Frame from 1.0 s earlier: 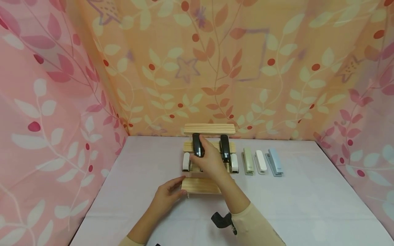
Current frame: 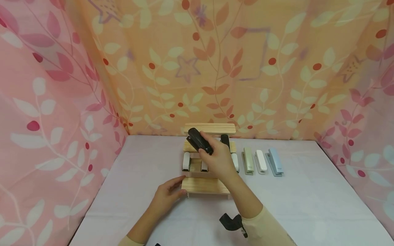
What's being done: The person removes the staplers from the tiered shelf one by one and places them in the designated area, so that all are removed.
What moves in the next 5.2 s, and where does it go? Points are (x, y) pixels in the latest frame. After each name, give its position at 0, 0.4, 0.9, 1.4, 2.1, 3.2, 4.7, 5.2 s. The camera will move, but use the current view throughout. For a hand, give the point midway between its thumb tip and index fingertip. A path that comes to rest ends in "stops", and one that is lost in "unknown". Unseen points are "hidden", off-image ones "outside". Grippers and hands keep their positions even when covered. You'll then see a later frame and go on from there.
black stapler: (200, 141) (213, 139) (245, 139) (276, 144) (298, 143) (292, 156) (289, 162) (289, 162)
right hand: (199, 141) (213, 140) (248, 139) (279, 145) (302, 144) (294, 155) (292, 161) (305, 150)

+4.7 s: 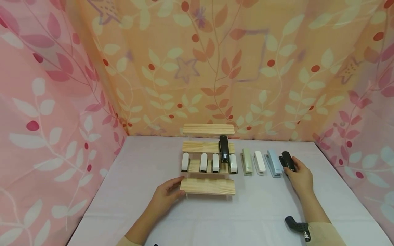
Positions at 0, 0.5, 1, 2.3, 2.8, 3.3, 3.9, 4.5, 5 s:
black stapler: (224, 148) (224, 148) (224, 148) (224, 148) (225, 149) (224, 148) (228, 146) (232, 140) (268, 136)
right hand: (291, 162) (304, 151) (291, 147) (225, 147) (222, 150) (225, 149) (230, 147) (235, 140) (273, 138)

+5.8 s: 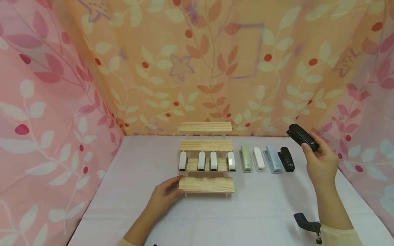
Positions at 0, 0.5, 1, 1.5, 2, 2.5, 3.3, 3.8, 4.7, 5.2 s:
black stapler: (303, 137) (312, 145) (312, 152) (304, 156) (303, 158) (303, 160) stops
right hand: (308, 138) (317, 144) (316, 151) (309, 155) (308, 157) (306, 161) (313, 154) (295, 142) (239, 157) (230, 165)

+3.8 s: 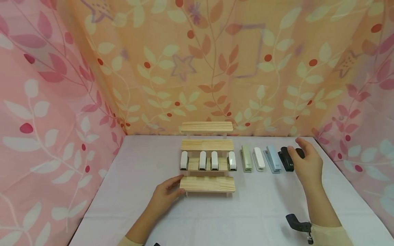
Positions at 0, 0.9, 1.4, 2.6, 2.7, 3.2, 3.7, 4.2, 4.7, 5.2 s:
small white stapler: (231, 161) (231, 161) (231, 161) (233, 161) (233, 161) (244, 158) (259, 167) (257, 173) (253, 177) (252, 180)
right hand: (296, 142) (240, 156) (231, 165) (233, 166) (234, 165) (245, 163) (259, 172) (257, 179) (253, 183) (252, 186)

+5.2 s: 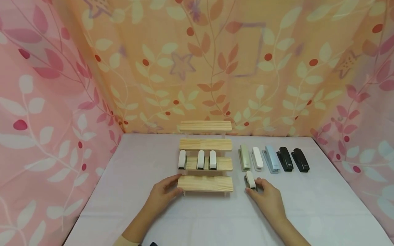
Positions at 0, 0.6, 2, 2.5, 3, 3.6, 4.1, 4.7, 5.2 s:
small white stapler: (213, 160) (213, 160) (213, 160) (213, 160) (213, 160) (213, 160) (213, 160) (226, 154) (253, 159)
right hand: (250, 186) (252, 186) (215, 161) (211, 164) (210, 164) (213, 163) (215, 163) (228, 159) (256, 164)

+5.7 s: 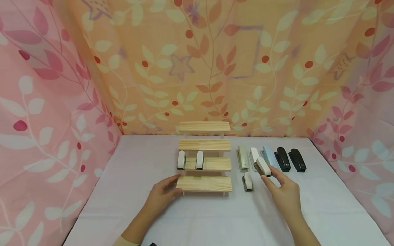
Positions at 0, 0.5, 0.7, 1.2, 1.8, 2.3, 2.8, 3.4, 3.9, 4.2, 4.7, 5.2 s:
small white stapler: (262, 167) (265, 172) (265, 173) (263, 176) (262, 178) (261, 180) stops
right hand: (265, 171) (267, 175) (267, 177) (266, 180) (263, 183) (262, 186) (266, 182) (261, 168) (240, 158) (228, 156) (211, 157) (204, 162)

